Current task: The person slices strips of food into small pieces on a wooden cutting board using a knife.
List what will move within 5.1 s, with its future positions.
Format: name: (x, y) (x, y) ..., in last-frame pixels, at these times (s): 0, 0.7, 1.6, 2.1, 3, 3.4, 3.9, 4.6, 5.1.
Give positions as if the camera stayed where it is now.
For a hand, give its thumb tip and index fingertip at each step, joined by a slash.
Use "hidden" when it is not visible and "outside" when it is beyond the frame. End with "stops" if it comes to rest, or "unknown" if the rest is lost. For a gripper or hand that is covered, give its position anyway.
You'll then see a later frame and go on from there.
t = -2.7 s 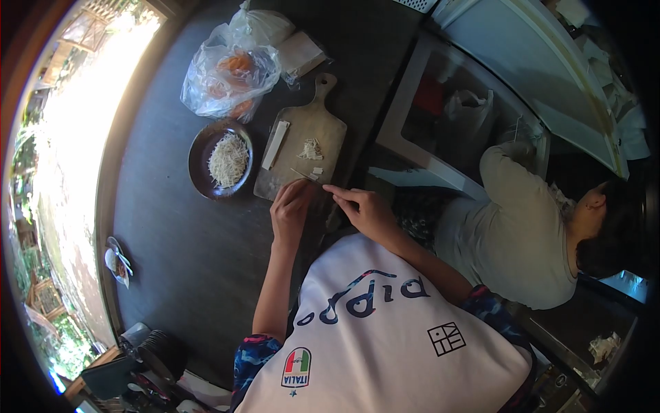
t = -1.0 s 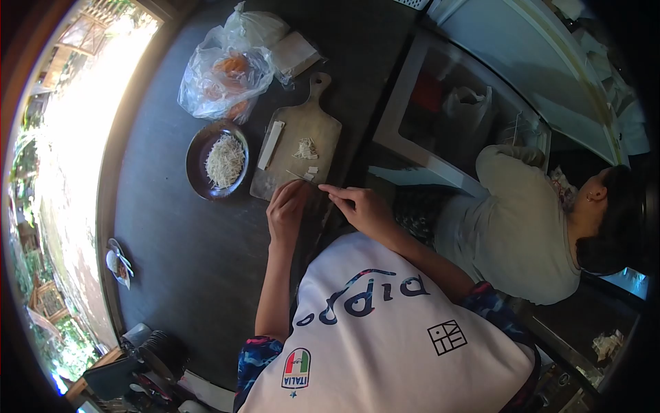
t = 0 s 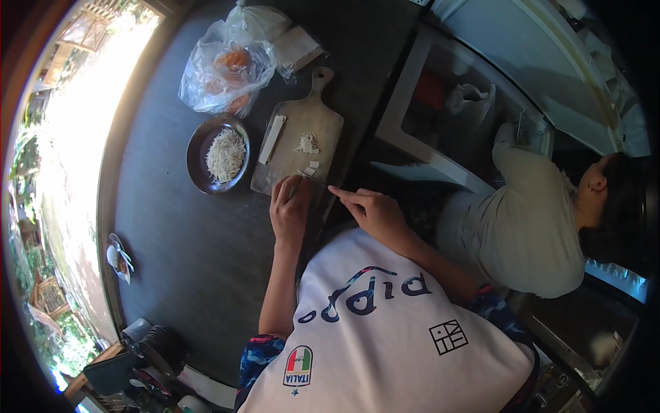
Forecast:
small kitchen knife: (321, 184) (316, 183) (312, 181) (308, 179) (309, 180) (315, 185) (317, 186) (317, 182) (320, 175)
left hand: (306, 189)/(307, 179) (306, 190)/(307, 182) (304, 190)/(306, 184) (305, 189)/(306, 182) (305, 190)/(305, 182) (304, 190)/(305, 182) (304, 189)/(305, 181) (302, 187)/(304, 178) (273, 163)/(267, 152)
right hand: (345, 204)/(332, 186) (340, 203)/(326, 186) (334, 200)/(321, 183) (332, 199)/(318, 181) (331, 200)/(318, 184) (338, 204)/(324, 187) (339, 204)/(326, 188) (337, 201)/(325, 185) (337, 195)/(327, 180)

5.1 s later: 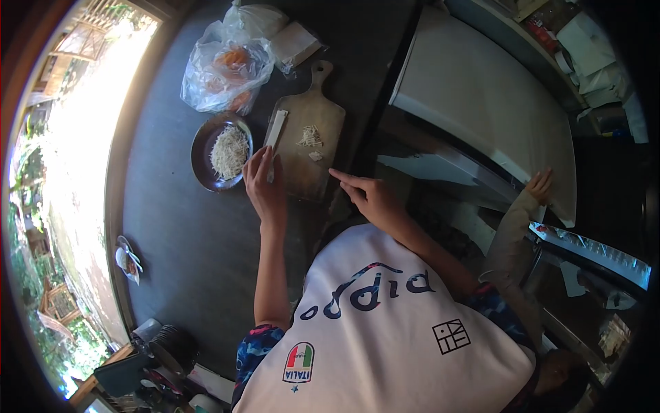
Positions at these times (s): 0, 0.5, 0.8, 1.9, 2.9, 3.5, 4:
small kitchen knife: (323, 167) (328, 163) (321, 160) (326, 140) (334, 159) (332, 158) (326, 155)
long white food strip: (277, 133) (277, 132) (277, 132) (306, 163) stops
left hand: (276, 158)/(269, 146) (276, 140)/(271, 133) (272, 138)/(270, 135) (305, 175)/(301, 169) (313, 170)/(316, 152) stops
right hand: (341, 187)/(331, 171) (347, 177)/(338, 165) (342, 170)/(332, 159) (343, 155)/(333, 140) (357, 180)/(343, 163) (356, 176)/(341, 161) (351, 175)/(335, 159)

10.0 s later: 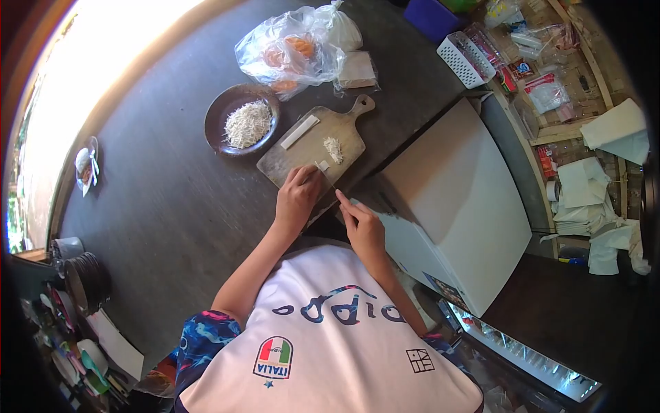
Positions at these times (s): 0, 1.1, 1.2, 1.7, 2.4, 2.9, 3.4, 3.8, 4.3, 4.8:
small kitchen knife: (332, 185) (329, 178) (332, 184) (340, 169) (349, 180) (350, 181) (350, 182) (349, 182) (342, 176) (336, 171)
left hand: (317, 183)/(319, 173) (315, 184)/(319, 175) (317, 185)/(320, 176) (313, 183)/(313, 172) (329, 181)/(332, 165) (329, 177)/(332, 166) (330, 177)/(331, 168) stops
right hand: (341, 208)/(337, 189) (338, 200)/(332, 183) (341, 208)/(337, 190) (352, 189)/(345, 171) (364, 203)/(356, 183) (363, 205)/(356, 185) (364, 207)/(355, 187) (361, 204)/(353, 186) (358, 196)/(348, 179) (350, 191)/(341, 174)

